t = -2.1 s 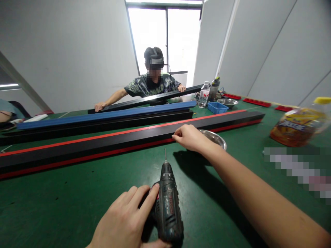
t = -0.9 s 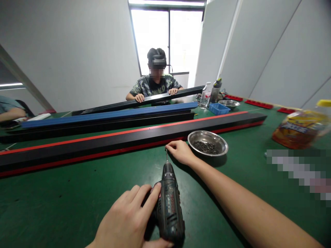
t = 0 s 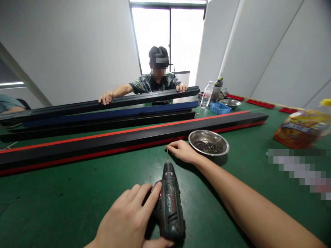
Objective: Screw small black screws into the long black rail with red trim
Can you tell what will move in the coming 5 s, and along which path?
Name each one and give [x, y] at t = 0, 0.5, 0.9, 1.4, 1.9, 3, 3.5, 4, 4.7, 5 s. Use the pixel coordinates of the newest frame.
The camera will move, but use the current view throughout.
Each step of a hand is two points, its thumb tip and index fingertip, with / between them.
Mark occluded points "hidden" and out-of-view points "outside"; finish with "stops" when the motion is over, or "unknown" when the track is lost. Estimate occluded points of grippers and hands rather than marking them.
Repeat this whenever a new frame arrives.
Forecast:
black cordless drill: [170, 203] [171, 204] [171, 204] [171, 203] [169, 193] [165, 184] [164, 194] [167, 202] stops
left hand: [171, 241]/[161, 186] [170, 241]/[161, 186] [171, 241]/[161, 186] [173, 241]/[162, 186] [169, 221]/[160, 180] [166, 209]/[157, 173] [164, 220]/[158, 181] [166, 233]/[158, 185] [168, 235]/[159, 184] [169, 235]/[160, 185]
right hand: [168, 147]/[165, 152] [167, 148]/[165, 151] [168, 147]/[165, 151] [168, 147]/[164, 148] [169, 147]/[165, 148] [197, 137]/[207, 144] [197, 147]/[198, 145] [200, 143]/[199, 143] [168, 143]/[166, 145] [166, 146]/[164, 148]

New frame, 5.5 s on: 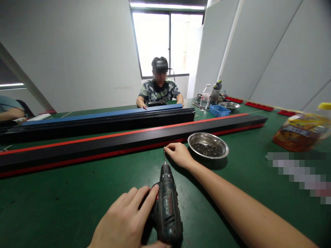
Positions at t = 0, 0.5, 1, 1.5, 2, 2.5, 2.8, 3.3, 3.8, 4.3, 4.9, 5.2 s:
black cordless drill: [167, 205] [168, 205] [168, 206] [168, 201] [165, 186] [164, 188] [163, 194] [163, 194] [165, 202] stops
small black screw: hidden hidden hidden hidden hidden hidden hidden hidden [176, 138] [164, 148] stops
left hand: [167, 240]/[158, 188] [168, 241]/[158, 188] [169, 243]/[158, 188] [167, 233]/[159, 185] [166, 212]/[157, 176] [165, 215]/[156, 176] [165, 221]/[156, 181] [164, 222]/[157, 182] [164, 236]/[157, 187] stops
right hand: [164, 148]/[163, 152] [165, 147]/[165, 155] [166, 146]/[163, 151] [166, 146]/[163, 149] [166, 150]/[163, 152] [180, 136]/[189, 145] [194, 133]/[200, 143] [205, 153]/[204, 153] [176, 138]/[178, 143] [164, 147]/[164, 150] stops

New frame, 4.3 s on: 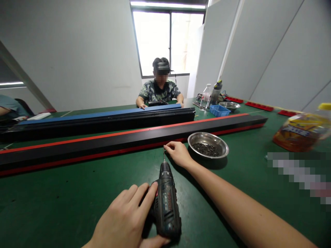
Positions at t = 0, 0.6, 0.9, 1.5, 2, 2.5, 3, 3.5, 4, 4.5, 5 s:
black cordless drill: [167, 200] [165, 201] [166, 200] [166, 200] [167, 200] [168, 199] [164, 187] [164, 186] [164, 186] [165, 190] [167, 198]
left hand: [166, 236]/[157, 186] [166, 235]/[157, 186] [166, 234]/[158, 186] [167, 233]/[158, 186] [167, 238]/[158, 185] [165, 230]/[160, 181] [165, 213]/[157, 173] [164, 211]/[156, 174] [164, 211]/[157, 174] [165, 219]/[157, 177] [166, 231]/[159, 183]
right hand: [164, 146]/[164, 150] [164, 145]/[162, 151] [165, 145]/[162, 150] [164, 144]/[161, 149] [163, 147]/[161, 150] [167, 146]/[164, 147] [167, 147]/[163, 148] [176, 137]/[179, 146] [195, 144]/[198, 145] [198, 143]/[198, 143] [177, 137]/[177, 142]

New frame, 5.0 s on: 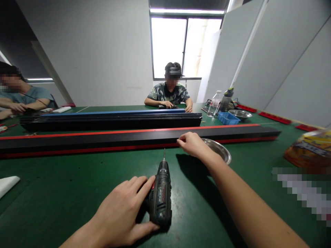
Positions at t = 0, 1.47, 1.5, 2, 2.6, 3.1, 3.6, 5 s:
black cordless drill: [162, 194] [162, 197] [162, 197] [162, 188] [161, 185] [160, 185] [161, 187] [161, 187]
small black screw: [177, 141] [167, 149] [167, 149] hidden hidden hidden hidden hidden
left hand: [157, 222]/[157, 180] [156, 226]/[157, 181] [156, 226]/[157, 180] [159, 214]/[156, 176] [159, 209]/[155, 174] [157, 208]/[154, 174] [158, 214]/[154, 176] [160, 214]/[156, 176]
right hand: [178, 141]/[178, 146] [169, 146]/[165, 151] [168, 145]/[165, 150] [168, 147]/[165, 148] [178, 133]/[175, 138] [188, 142]/[191, 144] [184, 153]/[184, 154] [184, 153]/[184, 154]

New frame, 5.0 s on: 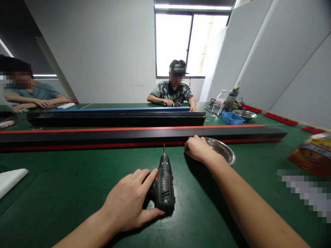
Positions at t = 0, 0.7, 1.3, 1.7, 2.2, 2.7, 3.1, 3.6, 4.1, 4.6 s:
black cordless drill: [164, 183] [165, 191] [166, 193] [166, 194] [165, 193] [164, 179] [164, 180] [165, 181] [165, 181] [166, 192]
left hand: [162, 209]/[159, 172] [161, 217]/[160, 176] [159, 222]/[161, 177] [160, 222]/[161, 177] [160, 222]/[161, 177] [162, 202]/[159, 170] [161, 203]/[159, 170] [161, 202]/[159, 169] [161, 203]/[159, 171] [160, 218]/[162, 178]
right hand: [187, 151]/[187, 153] [171, 146]/[169, 146] [171, 147]/[169, 148] [171, 147]/[169, 148] [170, 145]/[168, 147] [183, 132]/[184, 141] [204, 142]/[209, 150] [203, 153]/[203, 152] [203, 144]/[203, 145] [173, 144]/[170, 144]

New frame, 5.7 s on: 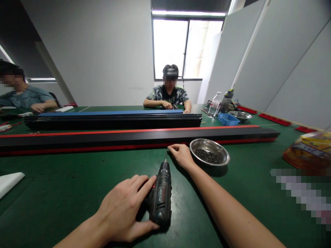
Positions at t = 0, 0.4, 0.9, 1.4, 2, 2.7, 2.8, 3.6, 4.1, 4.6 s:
black cordless drill: [162, 195] [162, 195] [162, 195] [162, 195] [161, 183] [160, 181] [160, 181] [160, 186] [162, 193] [161, 195]
left hand: [156, 222]/[157, 179] [156, 223]/[158, 181] [155, 222]/[157, 179] [156, 223]/[157, 180] [159, 206]/[156, 172] [158, 203]/[154, 172] [158, 203]/[154, 172] [157, 211]/[154, 174] [158, 221]/[156, 179] [155, 224]/[156, 179]
right hand: [168, 147]/[167, 149] [168, 148]/[165, 151] [169, 147]/[166, 150] [168, 147]/[165, 145] [168, 149]/[166, 149] [196, 142]/[201, 148] [198, 147]/[201, 148] [202, 149]/[201, 149] [169, 146]/[167, 148] [167, 148]/[165, 150]

